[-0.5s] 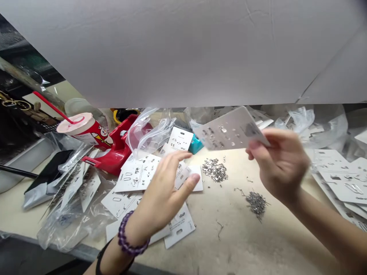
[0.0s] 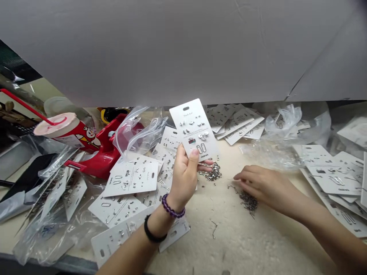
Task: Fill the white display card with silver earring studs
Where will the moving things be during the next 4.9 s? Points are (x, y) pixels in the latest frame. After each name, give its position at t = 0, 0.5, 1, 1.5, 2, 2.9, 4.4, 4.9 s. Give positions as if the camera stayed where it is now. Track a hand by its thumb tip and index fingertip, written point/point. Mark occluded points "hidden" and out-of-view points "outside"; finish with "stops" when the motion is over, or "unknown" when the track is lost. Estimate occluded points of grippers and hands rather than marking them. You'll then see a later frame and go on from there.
white earring display card: (194, 130) (204, 144) (230, 161) (232, 161) (203, 145) (191, 136) (207, 164) (209, 169)
left hand: (199, 149)/(198, 141) (203, 161)/(203, 149) (229, 184)/(232, 161) (231, 188)/(235, 167) (199, 157)/(201, 148) (193, 152)/(197, 143) (215, 170)/(210, 161) (217, 173)/(213, 166)
right hand: (239, 181)/(235, 182) (242, 181)/(239, 187) (232, 182)/(227, 184) (230, 181)/(225, 181) (237, 162)/(234, 160) (221, 159)/(220, 163) (220, 168)/(219, 171) (217, 171)/(220, 177)

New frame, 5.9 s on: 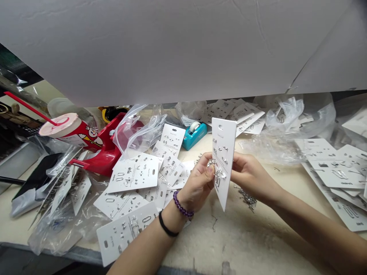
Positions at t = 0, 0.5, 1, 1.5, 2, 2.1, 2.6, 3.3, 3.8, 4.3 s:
white earring display card: (223, 159) (201, 134) (207, 136) (205, 138) (204, 137) (204, 137) (212, 138) (211, 141) (204, 147) (199, 145)
small silver earring: hidden hidden hidden hidden (230, 178) (232, 162) (230, 150) (225, 152) hidden hidden
left hand: (218, 170)/(218, 160) (199, 150)/(199, 142) (203, 151)/(202, 145) (207, 153)/(202, 146) (206, 153)/(200, 145) (207, 154)/(200, 145) (212, 159)/(207, 147) (213, 156)/(206, 149) (218, 160)/(203, 148) (208, 156)/(206, 148)
right hand: (215, 169)/(219, 174) (244, 186)/(245, 188) (239, 174)/(242, 180) (242, 180)/(247, 187) (238, 176)/(240, 181) (236, 165)/(238, 170) (231, 150)/(230, 156) (225, 151)/(224, 152) (219, 162)/(216, 164) (225, 169)/(224, 174)

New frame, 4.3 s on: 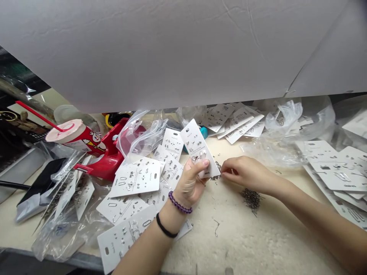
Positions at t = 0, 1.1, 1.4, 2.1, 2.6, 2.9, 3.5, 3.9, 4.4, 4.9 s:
white earring display card: (200, 149) (198, 151) (195, 153) (203, 159) (206, 162) (207, 162) (206, 162) (209, 162) (215, 160) (214, 144)
left hand: (209, 160)/(206, 151) (207, 161)/(204, 156) (200, 166)/(199, 158) (210, 172)/(208, 165) (210, 174)/(212, 171) (211, 174)/(214, 170) (212, 173)/(214, 168) (213, 174)/(217, 171) (220, 173)/(227, 169) (222, 153)/(220, 151)
right hand: (226, 172)/(226, 177) (219, 181)/(219, 185) (216, 175)/(215, 177) (215, 172)/(213, 172) (216, 173)/(211, 173) (216, 173)/(212, 173) (217, 175)/(216, 175) (220, 177)/(218, 180) (225, 174)/(221, 178) (231, 157)/(226, 159)

